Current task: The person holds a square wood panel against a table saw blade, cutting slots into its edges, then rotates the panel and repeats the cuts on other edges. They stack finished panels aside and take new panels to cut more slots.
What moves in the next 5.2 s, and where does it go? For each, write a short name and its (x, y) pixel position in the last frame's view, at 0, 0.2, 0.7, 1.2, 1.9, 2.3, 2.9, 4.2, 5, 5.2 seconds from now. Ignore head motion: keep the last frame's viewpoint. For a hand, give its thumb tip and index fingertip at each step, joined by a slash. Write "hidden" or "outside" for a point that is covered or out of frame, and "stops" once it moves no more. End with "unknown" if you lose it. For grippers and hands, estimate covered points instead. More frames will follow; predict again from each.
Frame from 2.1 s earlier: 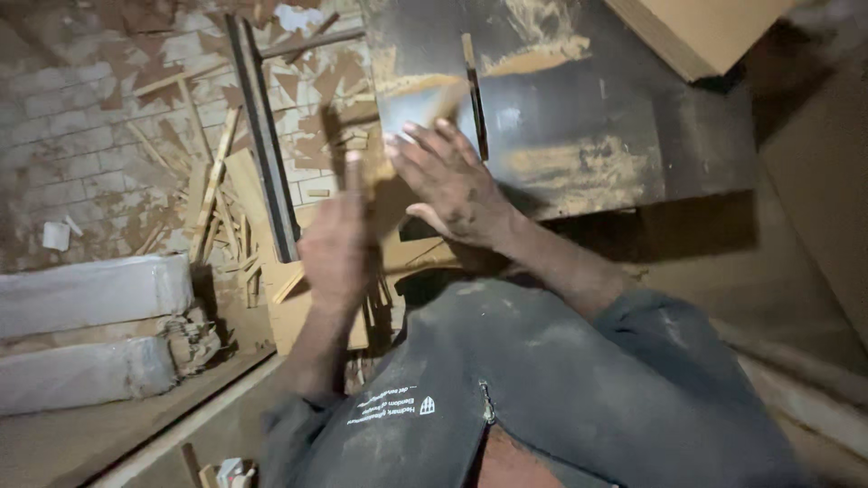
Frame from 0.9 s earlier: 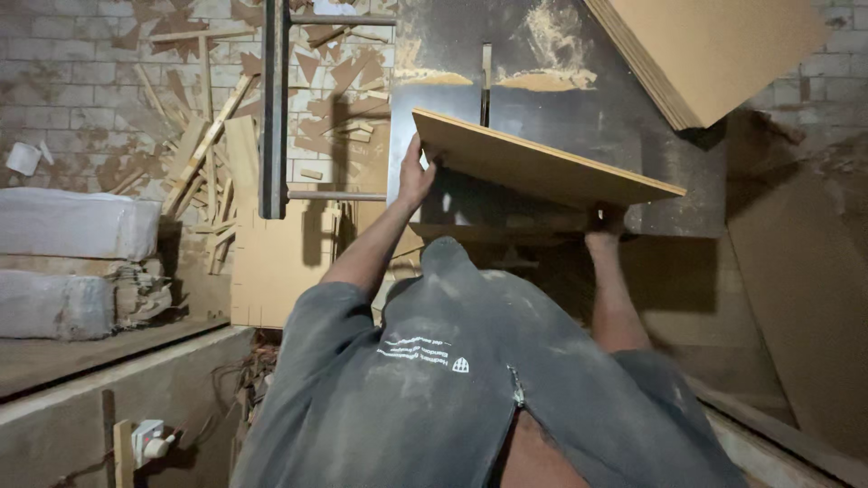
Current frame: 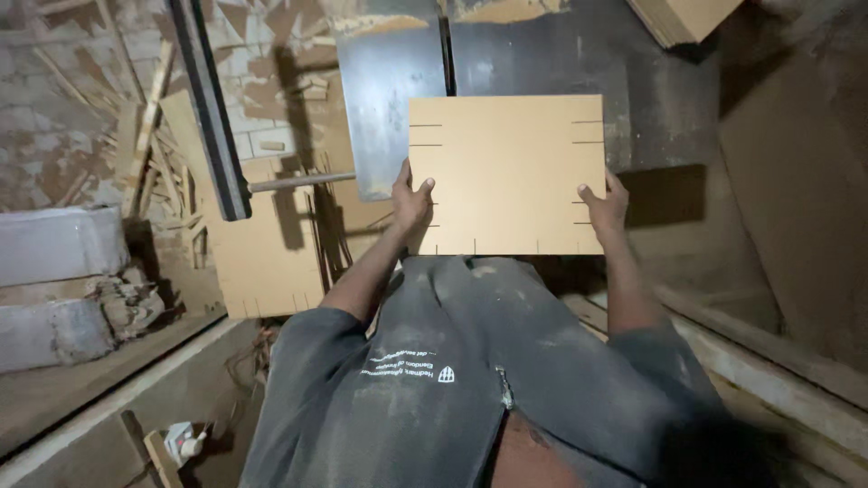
tan slotted wood panels: (506, 175) (516, 178) (517, 163) (514, 165) (489, 171) (490, 154) (456, 197) (398, 197) (389, 161) (397, 202)
left hand: (433, 178)/(423, 150) (444, 181)/(429, 152) (450, 159)/(432, 131) (449, 155)/(430, 130) (426, 165)/(403, 139) (422, 145)/(404, 117) (380, 195)/(366, 176) (322, 196)/(296, 173) (315, 158)/(299, 130) (312, 208)/(300, 190)
right hand: (579, 182)/(596, 160) (588, 178)/(602, 157) (593, 151)/(611, 130) (590, 155)/(610, 130) (572, 155)/(587, 127) (570, 133)/(589, 105) (534, 182)/(548, 154) (478, 181)/(489, 153) (471, 146)/(484, 115) (469, 184)/(478, 153)

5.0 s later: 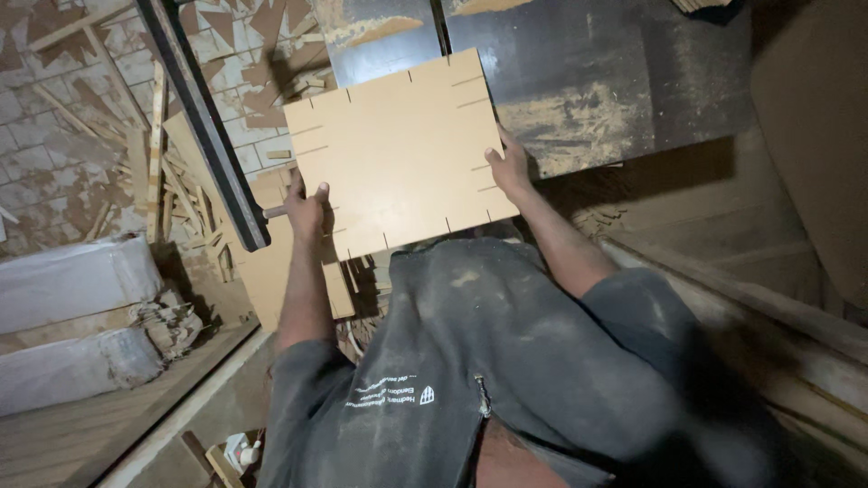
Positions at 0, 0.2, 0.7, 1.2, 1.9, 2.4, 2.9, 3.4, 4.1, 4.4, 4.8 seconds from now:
tan slotted wood panels: (399, 156) (412, 196) (355, 273) (303, 312) (293, 250) stops
tan square wood panels: outside outside outside outside outside outside outside outside (726, 11) (592, 108) (460, 11)
left hand: (329, 180)/(309, 154) (333, 227)/(319, 211) (312, 377)/(302, 379) (268, 420)/(261, 424) (374, 279)/(373, 284) (385, 261)/(379, 259) (436, 281)/(428, 279) (445, 282)/(435, 276) (524, 153)/(516, 139) (469, 102)/(482, 106) (337, 106)/(343, 88)
right hand: (483, 147)/(494, 112) (486, 184)/(491, 151) (359, 252)/(337, 221) (257, 303)/(232, 281) (520, 200)/(531, 182) (661, 86)/(667, 90) outside outside (678, 95)/(685, 70) (593, 192)/(592, 166) (579, 131)/(615, 86)

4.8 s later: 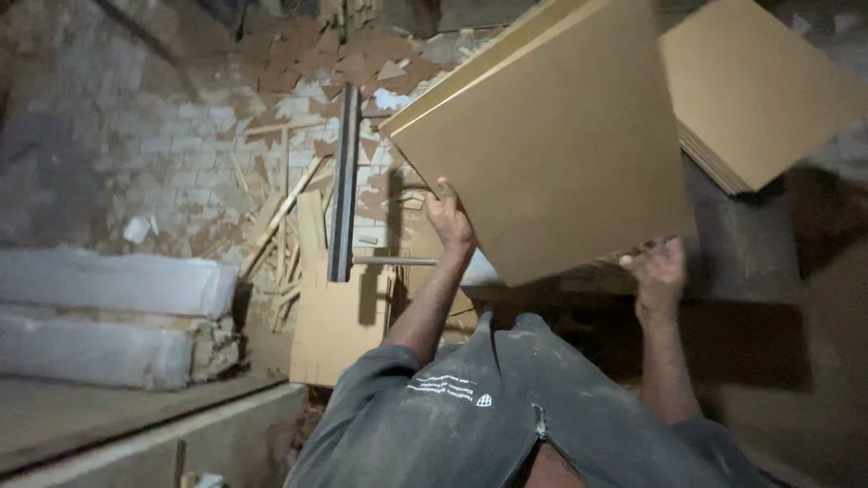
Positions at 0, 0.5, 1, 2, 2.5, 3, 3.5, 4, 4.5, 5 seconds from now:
tan square wood panels: (549, 142) (548, 198) (551, 236) (552, 237) (555, 208) (550, 271) (555, 274) (581, 257) (583, 233) (582, 222)
left hand: (444, 182)/(451, 176) (451, 213)/(452, 203) (464, 244)/(452, 223) (463, 251)/(458, 222) (475, 234)/(458, 210) (493, 292)/(481, 271) (496, 320)/(482, 295) (522, 304)/(503, 282) (524, 277)/(513, 252) (525, 262)/(512, 235)
right hand: (629, 259)/(664, 234) (597, 213)/(617, 199) (599, 232)/(610, 224) (589, 238)/(607, 225) (599, 240)/(614, 227) (614, 321)/(629, 300) (611, 336)/(630, 312) (634, 314)/(652, 291) (633, 289)/(651, 265) (631, 271)/(649, 247)

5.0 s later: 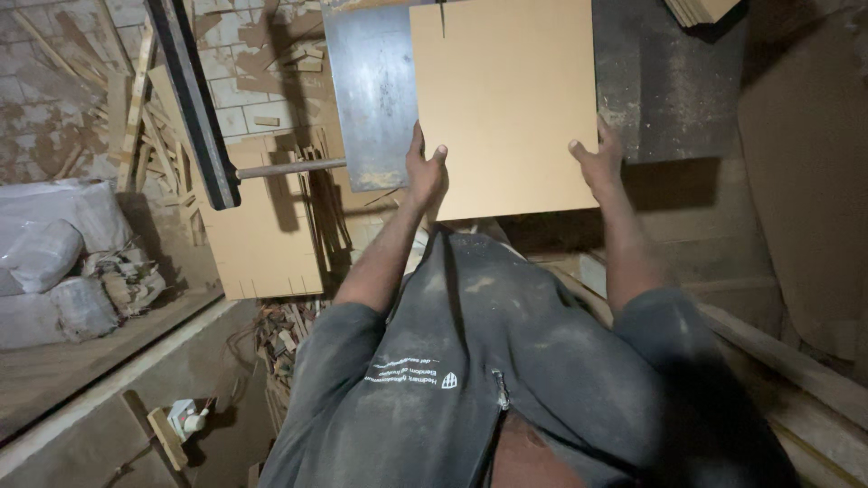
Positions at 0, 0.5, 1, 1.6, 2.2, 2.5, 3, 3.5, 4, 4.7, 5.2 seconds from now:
tan square wood panels: (506, 106) (497, 163) (492, 146) (487, 105) (428, 166) (423, 151) (416, 108) (415, 171) (405, 149) (403, 159) (402, 151)
left hand: (446, 145)/(427, 110) (436, 202)/(413, 176) (433, 188)/(411, 158) (428, 145)/(405, 112) (371, 210)/(353, 185) (366, 193)/(348, 165) (360, 147)/(338, 114) (357, 213)/(333, 185) (347, 191)/(325, 157) (344, 202)/(321, 174) (346, 220)/(326, 173)
right hand: (568, 138)/(590, 103) (558, 197)/(577, 166) (554, 177)/(571, 145) (549, 138)/(563, 105) (495, 202)/(509, 170) (490, 185)/(502, 153) (479, 137)/(500, 102) (479, 201)/(493, 170) (466, 177)/(484, 145) (464, 188)/(480, 157) (368, 135)/(325, 107)

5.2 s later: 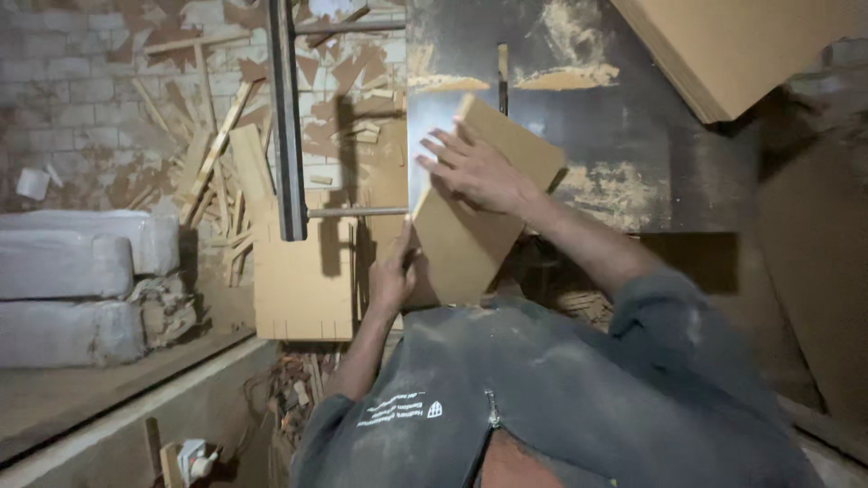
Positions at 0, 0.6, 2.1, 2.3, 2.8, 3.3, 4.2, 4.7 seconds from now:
tan square wood panels: (477, 203) (430, 160) (556, 217) (556, 209) (557, 174) (543, 230) (538, 176) (497, 231)
left hand: (413, 261)/(406, 217) (366, 219)/(291, 222) (502, 236)/(484, 208) (501, 227)/(482, 200) (504, 191)/(483, 162) (489, 252)/(468, 228) (488, 190)/(467, 161) (442, 256)/(427, 235)
right hand: (454, 186)/(427, 160) (526, 157)/(543, 150) (618, 248)/(631, 229) (617, 236)/(628, 217) (614, 198)/(626, 177) (604, 261)/(616, 240) (595, 199)/(609, 178) (559, 263)/(568, 240)

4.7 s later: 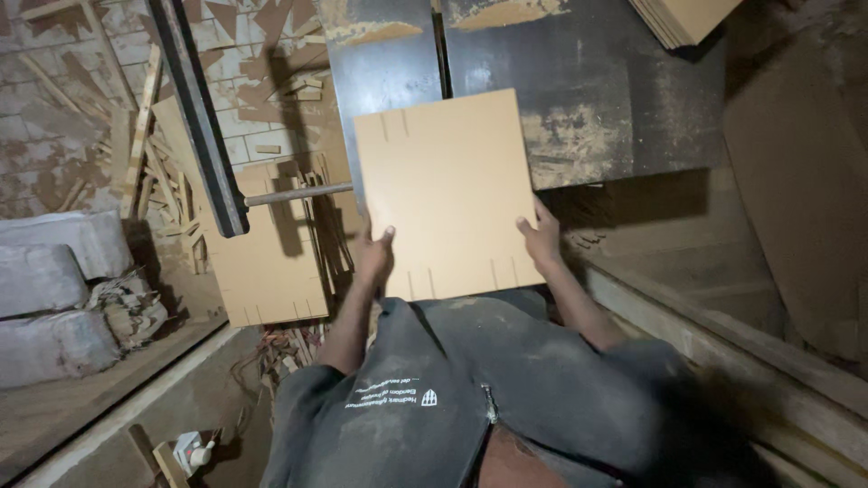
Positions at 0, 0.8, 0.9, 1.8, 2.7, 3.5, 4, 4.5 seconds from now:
tan square wood panels: (450, 194) (426, 171) (424, 163) (417, 194) (397, 148) (405, 119) (416, 160) (437, 140)
left hand: (394, 229)/(377, 207) (372, 201)/(351, 172) (371, 192)/(349, 161) (364, 226)/(342, 199) (343, 180)/(322, 146) (394, 195)/(373, 178) (342, 152)/(287, 112) (338, 144)/(287, 110)
right hand: (519, 219)/(526, 193) (495, 193)/(505, 167) (493, 183)/(504, 158) (487, 214)/(497, 189) (463, 164)/(476, 139) (495, 146)/(491, 106) (494, 163)/(443, 131) (557, 142)/(565, 134)

